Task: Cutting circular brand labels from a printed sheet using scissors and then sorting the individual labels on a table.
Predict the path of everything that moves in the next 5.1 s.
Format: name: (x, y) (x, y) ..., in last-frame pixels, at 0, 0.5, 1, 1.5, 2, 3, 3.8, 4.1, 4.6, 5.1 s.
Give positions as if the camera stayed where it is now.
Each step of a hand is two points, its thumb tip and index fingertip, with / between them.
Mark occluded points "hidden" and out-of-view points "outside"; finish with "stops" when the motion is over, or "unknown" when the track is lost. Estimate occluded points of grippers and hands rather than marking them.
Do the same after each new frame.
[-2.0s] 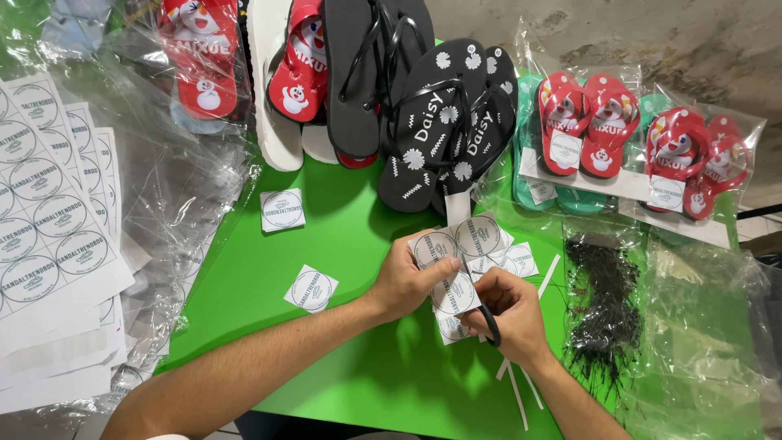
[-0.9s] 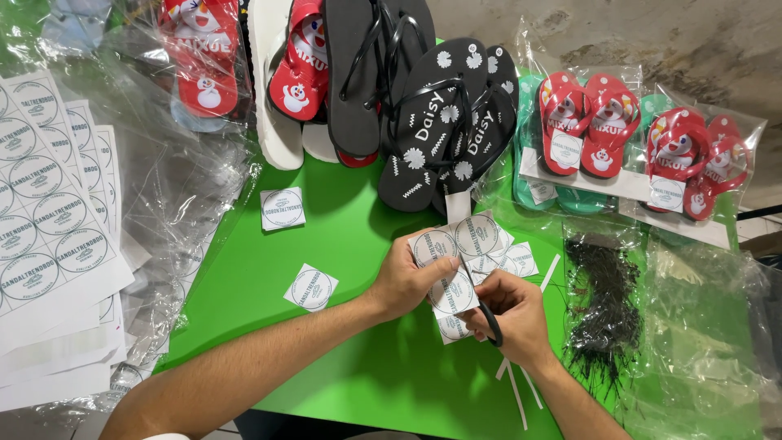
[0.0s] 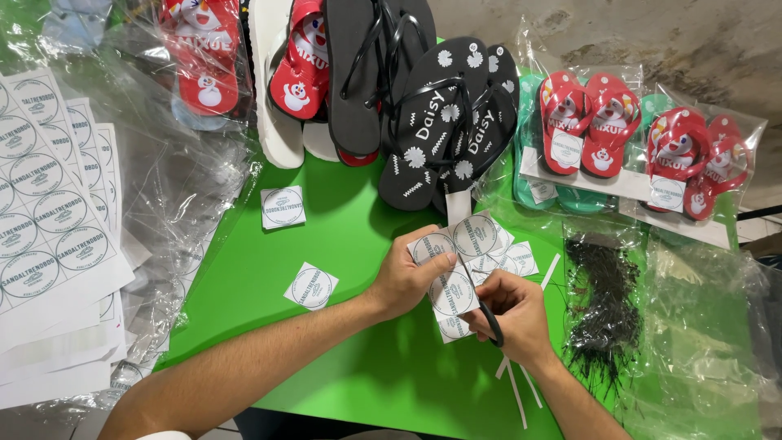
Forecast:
piece of printed round-label sheet: (450, 262) (450, 263) (450, 265) (451, 267) (451, 269) (452, 272) (452, 273) (453, 276) stops

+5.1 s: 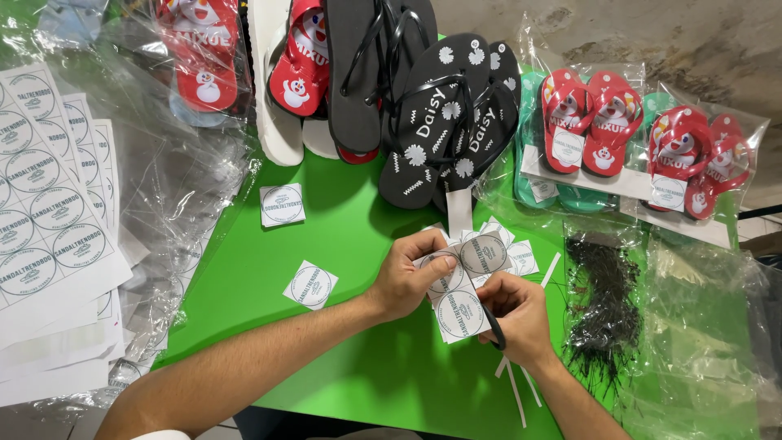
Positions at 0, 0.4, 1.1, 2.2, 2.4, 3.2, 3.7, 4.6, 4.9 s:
piece of printed round-label sheet: (455, 280) (455, 282) (455, 285) (454, 288) (454, 289) (455, 294) (454, 298) (450, 305) (451, 304)

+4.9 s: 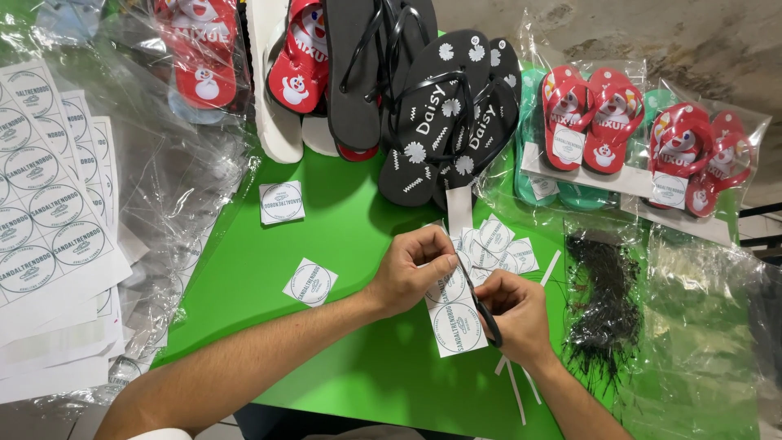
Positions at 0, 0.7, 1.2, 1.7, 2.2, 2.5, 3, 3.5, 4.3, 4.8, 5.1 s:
black-handled scissors: (479, 304) (477, 305) (481, 302) (518, 270) (535, 265) (542, 264) (491, 297) (478, 298) stops
piece of printed round-label sheet: (451, 302) (445, 309) (444, 306) (459, 274) (471, 262) (472, 270) (452, 227) (454, 230) (451, 235) stops
left hand: (456, 260)/(448, 265) (461, 271)/(449, 274) (460, 273)/(454, 254) (444, 243)/(427, 224) (463, 270)/(462, 236) (469, 283)/(460, 284) (451, 238)/(441, 247) (453, 241)/(444, 247) (458, 253)/(439, 264) stops
right hand: (461, 312)/(475, 302) (460, 313)/(473, 305) (464, 313)/(472, 300) (497, 275)/(505, 270) (505, 266)/(527, 254) (512, 265)/(534, 254) (466, 302)/(482, 296) (455, 305)/(479, 302) stops

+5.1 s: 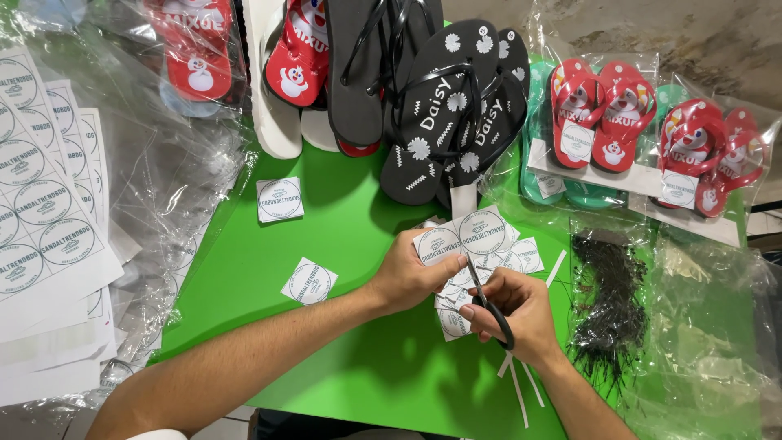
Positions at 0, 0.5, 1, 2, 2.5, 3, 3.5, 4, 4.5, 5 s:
left hand: (462, 258)/(445, 270) (462, 256)/(445, 264) (462, 255)/(446, 260) (462, 258)/(444, 270) (464, 260)/(443, 273) (464, 262)/(441, 274) (461, 258)/(442, 282) stops

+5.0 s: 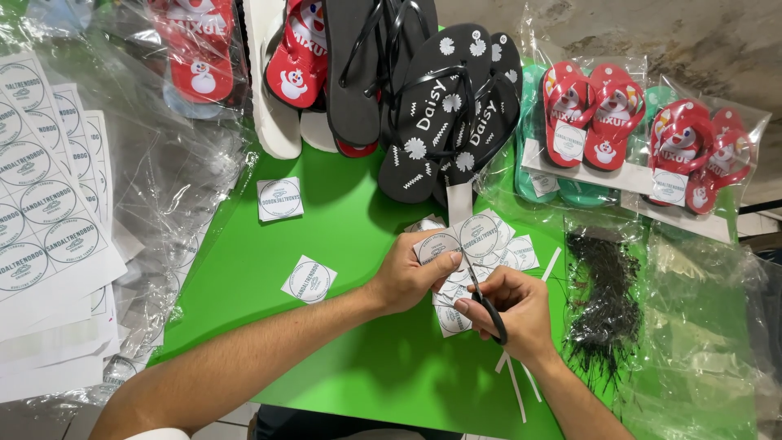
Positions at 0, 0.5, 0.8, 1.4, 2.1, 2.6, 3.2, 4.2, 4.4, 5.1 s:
piece of printed round-label sheet: (457, 242) (459, 245) (461, 246) (460, 248) (460, 249) (460, 252) (459, 255) (462, 258) stops

